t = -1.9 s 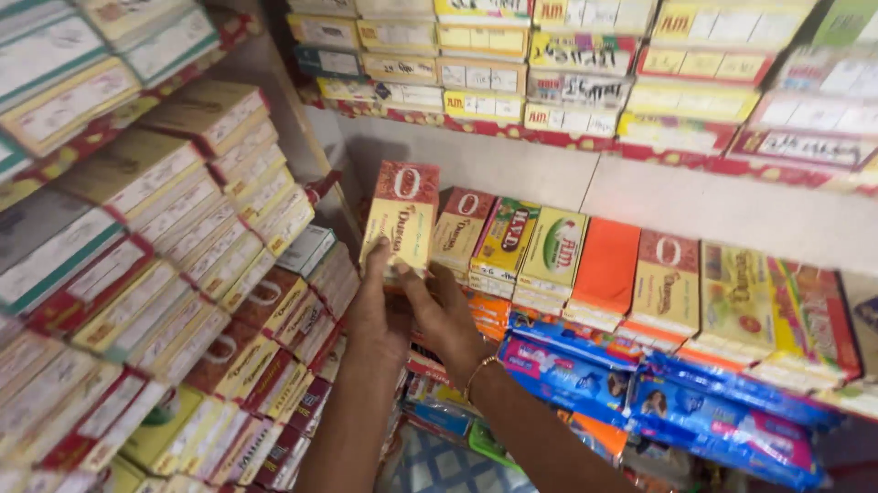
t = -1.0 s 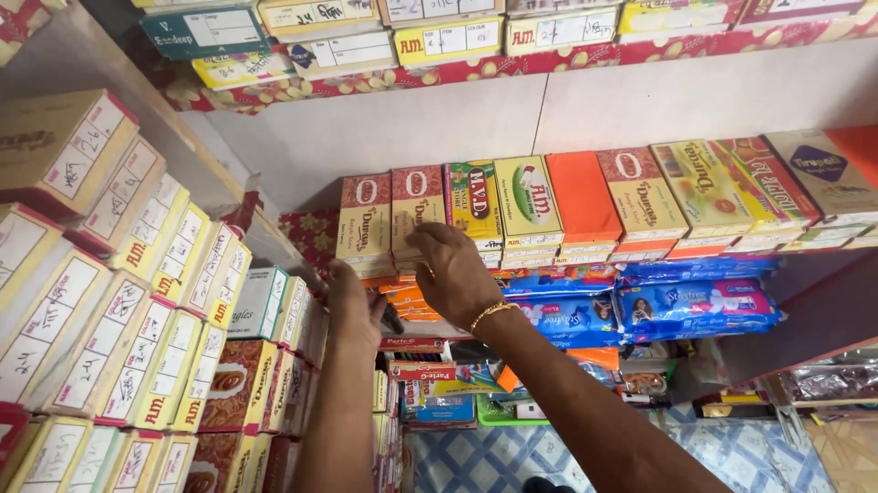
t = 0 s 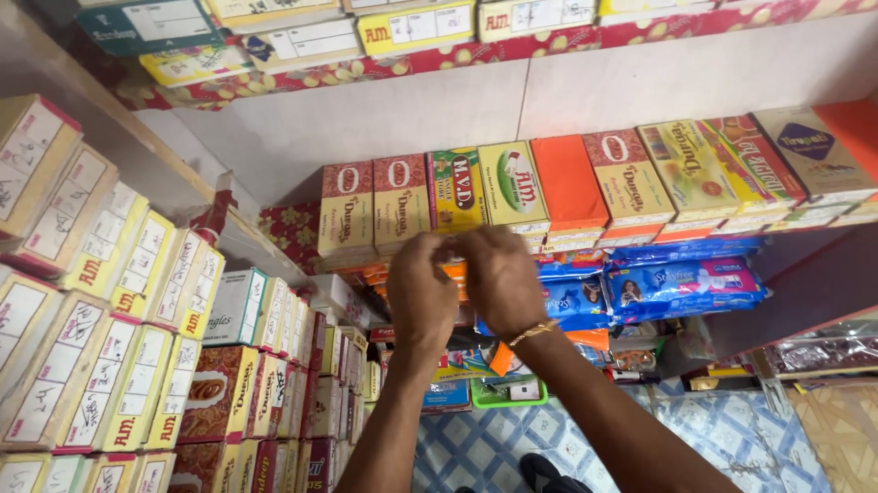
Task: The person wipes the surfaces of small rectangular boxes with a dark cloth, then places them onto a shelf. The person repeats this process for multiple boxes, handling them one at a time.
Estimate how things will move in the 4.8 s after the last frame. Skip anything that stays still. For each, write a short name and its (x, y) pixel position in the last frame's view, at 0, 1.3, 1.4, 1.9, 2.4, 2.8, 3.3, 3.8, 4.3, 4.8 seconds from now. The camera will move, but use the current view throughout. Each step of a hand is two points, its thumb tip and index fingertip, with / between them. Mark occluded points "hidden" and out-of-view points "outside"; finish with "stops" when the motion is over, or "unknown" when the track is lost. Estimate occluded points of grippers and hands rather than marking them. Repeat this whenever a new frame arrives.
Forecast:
maroon and cream Durga box: (627, 177) (627, 177) (627, 177) (627, 177) (627, 177) (646, 167) (649, 165) (646, 163) (652, 161) (667, 152)
plain orange box: (634, 234) (634, 234) (634, 234) (634, 234) (641, 233) (646, 231) (648, 230) (662, 268) (727, 325) (702, 296)
left hand: (437, 266)/(448, 241) (634, 242)/(650, 236) (664, 262)/(673, 254) (700, 301)/(699, 294) (683, 229)/(683, 212) (649, 214)/(659, 175) (652, 213)/(654, 184) (639, 218)/(648, 182) (635, 222)/(645, 181) (640, 217)/(651, 167)
right hand: (474, 257)/(452, 250) (738, 269)/(725, 264) (721, 274)/(708, 265) (737, 274)/(720, 264) (681, 256)/(676, 249) (631, 234)/(617, 244) (633, 233)/(614, 235) (687, 304)/(690, 307) (741, 348)/(714, 329) (747, 338)/(719, 309)

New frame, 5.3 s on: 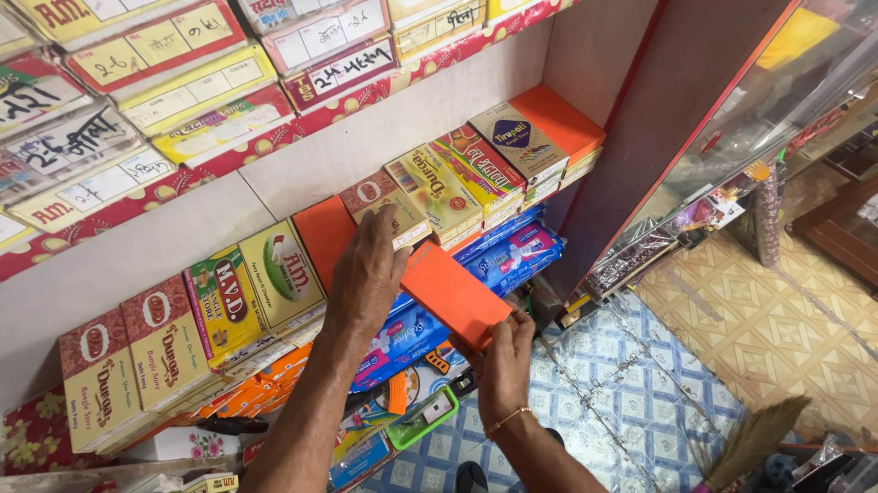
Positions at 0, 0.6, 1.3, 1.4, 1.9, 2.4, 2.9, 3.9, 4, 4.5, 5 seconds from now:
plain orange box: (454, 293) (428, 256) (409, 267) (406, 269) (392, 277) hidden hidden hidden hidden hidden hidden
left hand: (409, 245)/(392, 205) (410, 253)/(397, 218) (418, 281)/(427, 251) (427, 282)/(438, 256) (472, 296)/(479, 282) (617, 280)/(612, 272) (856, 425)/(847, 414) outside outside outside outside
right hand: (500, 322)/(503, 308) (419, 263)/(436, 264) (453, 258)/(450, 254) (459, 253)/(451, 243) (502, 271)/(494, 266) (610, 235)/(599, 235) outside outside outside outside outside

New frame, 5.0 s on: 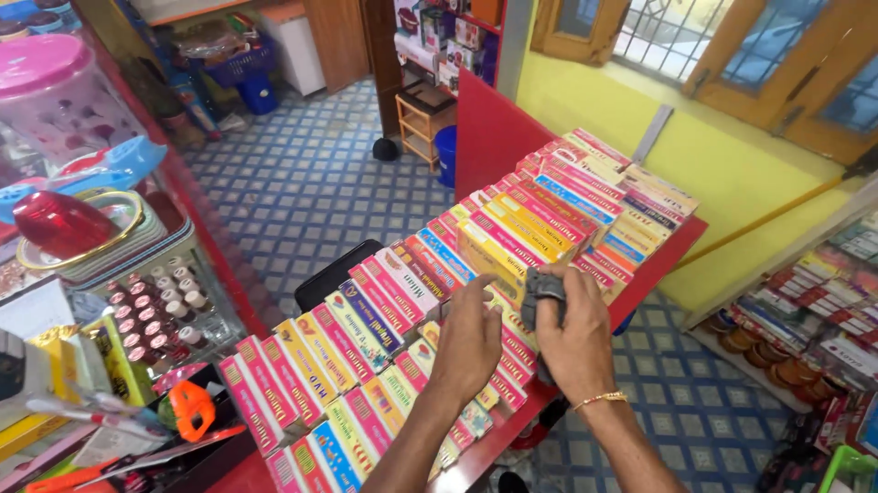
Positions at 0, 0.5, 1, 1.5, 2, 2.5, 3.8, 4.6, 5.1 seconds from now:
dark grey cloth: (543, 299) (565, 286) (479, 295) (472, 304) (472, 308) (426, 295) (421, 304) (452, 309) (449, 278)
yellow and orange Durga box: (491, 260) (481, 259) (479, 263) (469, 261) (459, 268) (462, 275) (453, 266) (463, 303) (453, 310)
left hand: (496, 308)/(490, 275) (510, 283)/(482, 266) (461, 307)/(438, 285) (454, 307)/(441, 283) (442, 309)/(431, 286) (462, 349)/(397, 292) (451, 344)/(402, 295) (469, 353)/(414, 308) (462, 348)/(395, 306)
right hand: (548, 295)/(550, 272) (575, 279)/(574, 259) (488, 308)/(469, 258) (482, 314)/(464, 261) (480, 312)/(473, 259) (448, 328)/(425, 288) (438, 329)/(422, 294) (465, 324)/(455, 289) (460, 292)/(448, 259)

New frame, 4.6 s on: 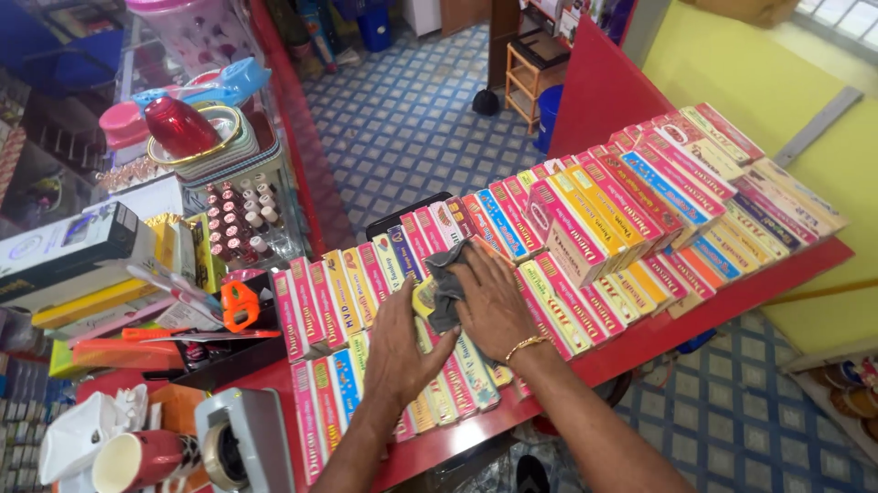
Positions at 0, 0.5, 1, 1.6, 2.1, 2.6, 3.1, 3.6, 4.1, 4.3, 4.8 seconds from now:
dark grey cloth: (444, 285) (449, 252) (448, 251) (372, 264) (353, 294) (368, 284) (444, 215) (383, 280) (428, 268) (388, 278) (369, 286)
yellow and orange Durga box: (446, 281) (437, 287) (417, 281) (429, 250) (427, 258) (429, 256) (421, 277) (423, 265) (406, 287) (427, 257) (425, 262)
left hand: (455, 332)/(405, 277) (447, 325)/(385, 272) (422, 324)/(380, 266) (400, 302)/(393, 280) (402, 303)/(399, 282) (396, 307)/(398, 290) (432, 340)/(396, 274) (416, 324)/(353, 264) (421, 324)/(354, 263) (421, 325)/(355, 263) (419, 321)/(344, 261)
right hand: (458, 302)/(453, 264) (459, 268)/(451, 232) (470, 269)/(456, 232) (396, 284)/(375, 253) (384, 305)/(365, 284) (395, 293)/(375, 267) (471, 222)/(446, 183) (411, 307)/(398, 272) (432, 274)/(423, 245) (392, 307)/(392, 266) (381, 300)/(373, 268)

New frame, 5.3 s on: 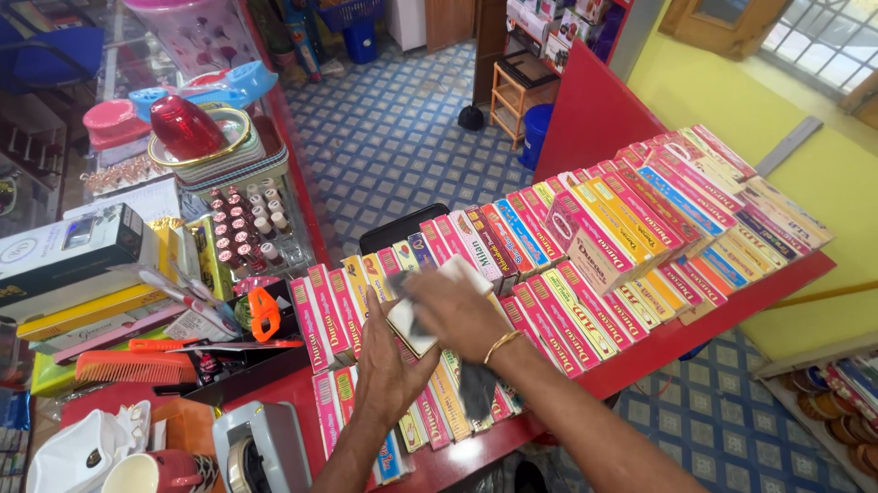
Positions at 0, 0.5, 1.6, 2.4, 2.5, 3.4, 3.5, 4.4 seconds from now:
dark grey cloth: (418, 308) (463, 278) (442, 334) (469, 229) (457, 229) (415, 219) (391, 253) (433, 298)
yellow and orange Durga box: (436, 301) (432, 300) (416, 315) (426, 266) (418, 261) (403, 254) (416, 232) (340, 248)
left hand: (445, 349)/(366, 287) (444, 342)/(379, 286) (443, 335)/(432, 311) (414, 283)/(407, 266) (426, 280)/(411, 259) (398, 266)/(441, 255) (381, 253)/(425, 242) (341, 245)/(364, 227)
right hand: (422, 309)/(414, 278) (460, 274)/(463, 249) (437, 307)/(437, 301) (461, 214)/(454, 193) (443, 230)/(454, 201) (417, 268)/(422, 219) (400, 302)/(404, 242) (439, 271)/(450, 228)

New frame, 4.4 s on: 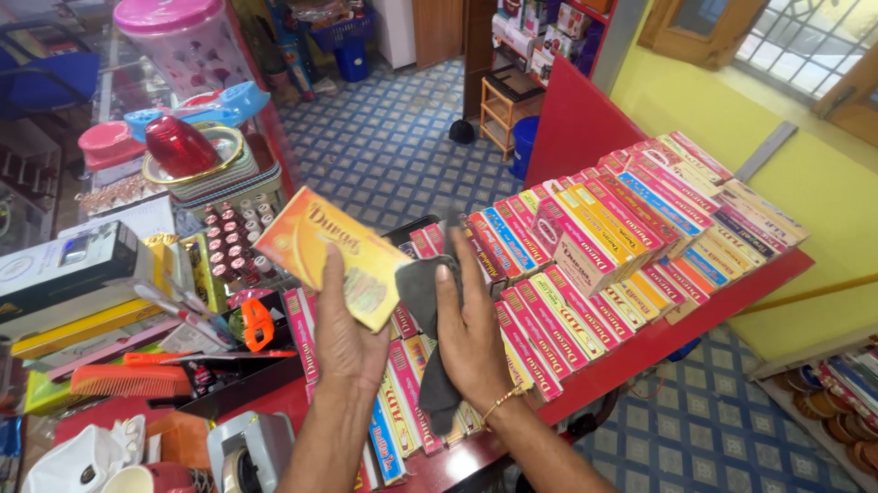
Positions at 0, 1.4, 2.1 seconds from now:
dark grey cloth: (427, 301) (553, 302) (563, 356)
yellow and orange Durga box: (333, 256) (386, 307) (386, 307)
pink and cream Durga box: (569, 246) (545, 248) (491, 288)
left hand: (335, 253)/(357, 235) (526, 307)/(518, 283) (485, 337)/(457, 271)
right hand: (431, 275)/(441, 232) (546, 314)/(570, 283) (501, 317)/(505, 300)

